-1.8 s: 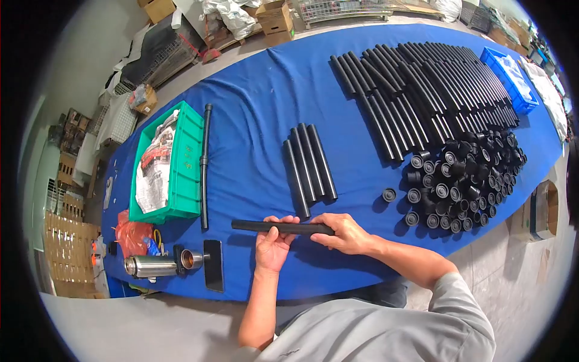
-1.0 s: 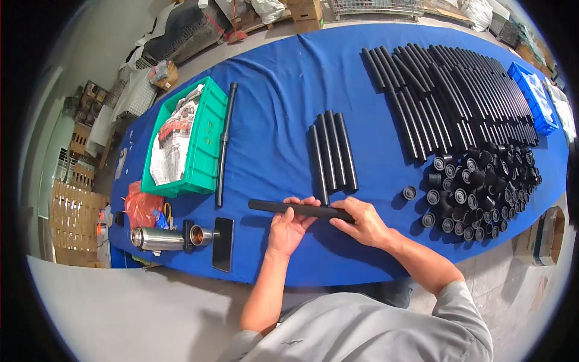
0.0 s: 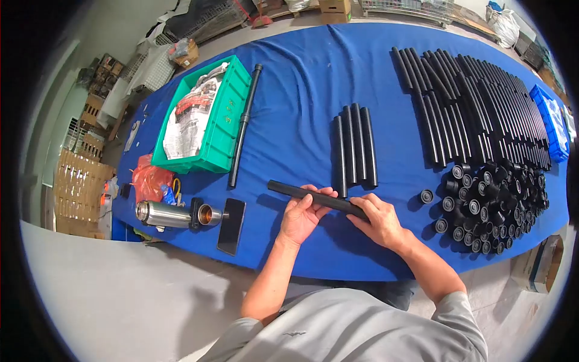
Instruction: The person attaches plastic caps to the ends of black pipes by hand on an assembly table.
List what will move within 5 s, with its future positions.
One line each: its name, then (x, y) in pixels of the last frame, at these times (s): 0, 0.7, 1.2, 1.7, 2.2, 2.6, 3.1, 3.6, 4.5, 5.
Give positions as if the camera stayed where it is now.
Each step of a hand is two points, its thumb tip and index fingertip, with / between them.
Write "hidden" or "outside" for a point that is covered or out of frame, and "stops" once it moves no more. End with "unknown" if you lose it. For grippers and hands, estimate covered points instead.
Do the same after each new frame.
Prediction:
black pipe with end cap: (319, 199) (320, 200) (321, 198) (324, 208) (310, 178) (268, 83) (261, 82) (261, 80) (259, 87) (259, 87)
left hand: (308, 196)/(315, 188) (309, 199)/(314, 190) (311, 198)/(315, 188) (265, 204)/(273, 201) (297, 201)/(292, 184) (269, 90)/(261, 90) (262, 86)/(255, 87) (282, 87)/(273, 84) (331, 141)/(324, 144) (331, 143)/(327, 144)
right hand: (350, 217)/(354, 199) (351, 219)/(354, 202) (351, 210)/(355, 194) (361, 206)/(359, 202) (357, 214)/(354, 190) (348, 224)/(348, 212) (349, 219)/(349, 211) (350, 220)/(349, 210) (443, 90)/(444, 89) (443, 88)/(446, 88)

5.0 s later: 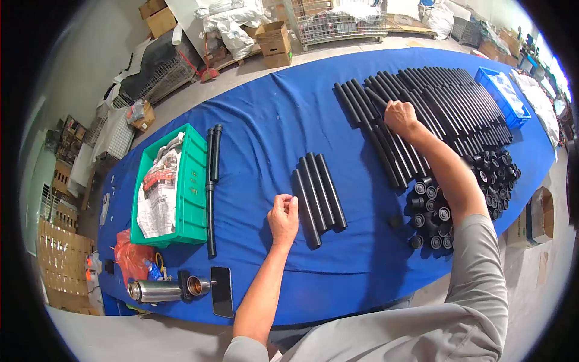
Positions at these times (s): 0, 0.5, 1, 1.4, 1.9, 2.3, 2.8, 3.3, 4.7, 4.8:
black pipe: (382, 102) (371, 96) (279, 246) (291, 236) (277, 228) (276, 255) (273, 246) (303, 270) (317, 273) (316, 272)
round black plastic cap: (394, 222) (394, 222) (394, 222) (394, 222) (394, 222) (381, 211) (370, 197) (359, 184) stops
black pipe: (306, 208) (306, 208) (306, 208) (305, 203) (305, 188) stops
left hand: (294, 198)/(290, 199) (288, 195)/(286, 196) (269, 235)/(283, 235) (289, 224)/(296, 231) (267, 215)/(280, 224) (257, 240)/(277, 254) (249, 240)/(271, 244) (279, 266)/(300, 266) (306, 290)/(299, 273) (306, 292)/(300, 274)
right hand: (389, 111)/(392, 111) (376, 106)/(392, 104) (305, 275)/(315, 269) (318, 250)/(313, 223) (343, 231)/(346, 197) (381, 218)/(379, 209) (341, 216)/(339, 182) (315, 286)/(299, 264) (334, 283)/(324, 272) (336, 282)/(325, 272)

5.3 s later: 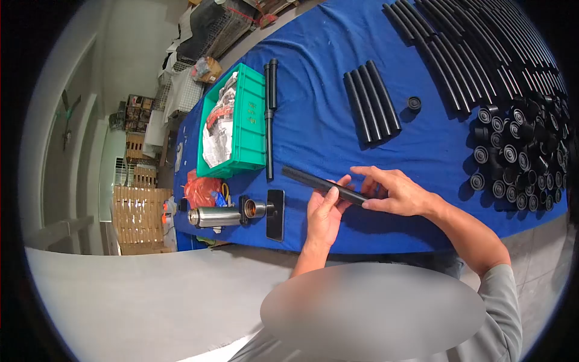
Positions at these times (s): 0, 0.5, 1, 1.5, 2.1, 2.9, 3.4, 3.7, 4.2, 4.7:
black pipe: (327, 186) (349, 194) (358, 196) (376, 197) (319, 166) stops
round black plastic cap: (413, 103) (413, 103) (413, 103) (413, 103) (413, 103) (412, 106) (375, 160) (374, 162) (372, 163) (370, 165)
left hand: (333, 188)/(335, 179) (353, 206)/(351, 209) (352, 212)/(347, 198) (350, 234)/(362, 229) (332, 171)/(329, 157) (339, 169)/(336, 155) (341, 166)/(338, 155) stops
right hand: (364, 217)/(350, 175) (367, 209)/(354, 187) (371, 204)/(356, 182) (375, 214)/(362, 194) (408, 137)/(400, 110) (415, 114)/(412, 97) (372, 172)/(371, 154) (371, 173)/(369, 155) stops

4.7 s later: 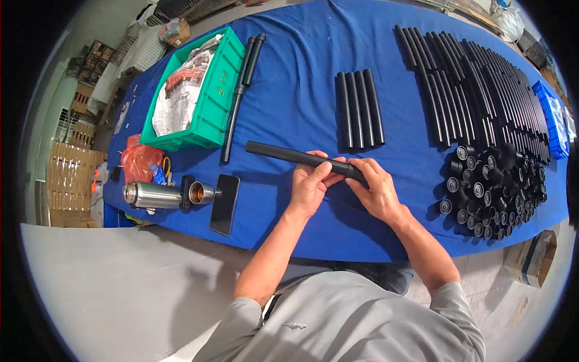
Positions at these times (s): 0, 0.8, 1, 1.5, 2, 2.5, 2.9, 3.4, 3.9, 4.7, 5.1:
black pipe: (301, 158) (316, 159) (312, 161) (312, 162) (315, 162) (317, 163) (317, 163) (317, 165) (314, 163) stops
round black plastic cap: (355, 172) (365, 176) (361, 178) (362, 178) (358, 177) (361, 180) (361, 182) (361, 185) (362, 182) (366, 178) (360, 180)
left hand: (327, 165)/(324, 154) (300, 156)/(302, 145) (304, 157)/(309, 150) (304, 159)/(307, 151) (303, 158)/(308, 149) (306, 162)/(310, 152) stops
right hand: (348, 181)/(351, 161) (351, 181)/(358, 168) (345, 184)/(351, 167) (345, 183)/(349, 172) (345, 184)/(353, 168) (348, 182)/(350, 172) (344, 184)/(351, 171) (347, 195)/(348, 184) (347, 185)/(350, 176) (349, 182)/(352, 164) (346, 187)/(351, 167)

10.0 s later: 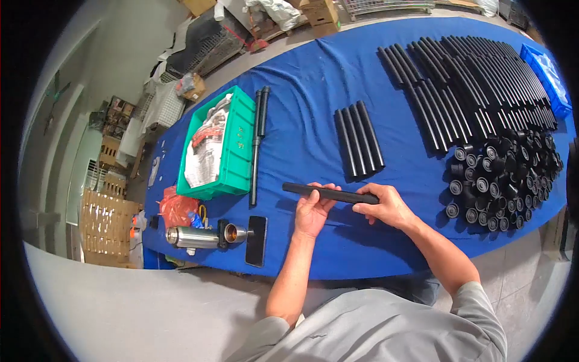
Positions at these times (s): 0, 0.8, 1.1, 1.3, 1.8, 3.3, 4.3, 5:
black pipe: (329, 194) (328, 191) (330, 192) (327, 193) (334, 184) (261, 160) (261, 173) (261, 173)
round black plastic cap: (373, 199) (373, 198) (374, 197) (376, 194) (382, 184) (262, 139) stops
black pipe: (346, 144) (346, 144) (346, 144) (346, 144) (346, 144) (346, 144) (327, 149) (326, 150)
left hand: (314, 192)/(319, 185) (315, 190)/(320, 184) (317, 191)/(319, 183) (317, 192)/(318, 184) (331, 197)/(327, 187) (265, 169)/(253, 164) (336, 158)/(329, 143) (334, 157)/(330, 144)
right hand: (358, 208)/(359, 197) (359, 204)/(356, 186) (358, 204)/(357, 190) (356, 206)/(354, 188) (367, 187)/(366, 181) (363, 196)/(359, 189) (400, 168)/(405, 166) (500, 173)/(493, 157)

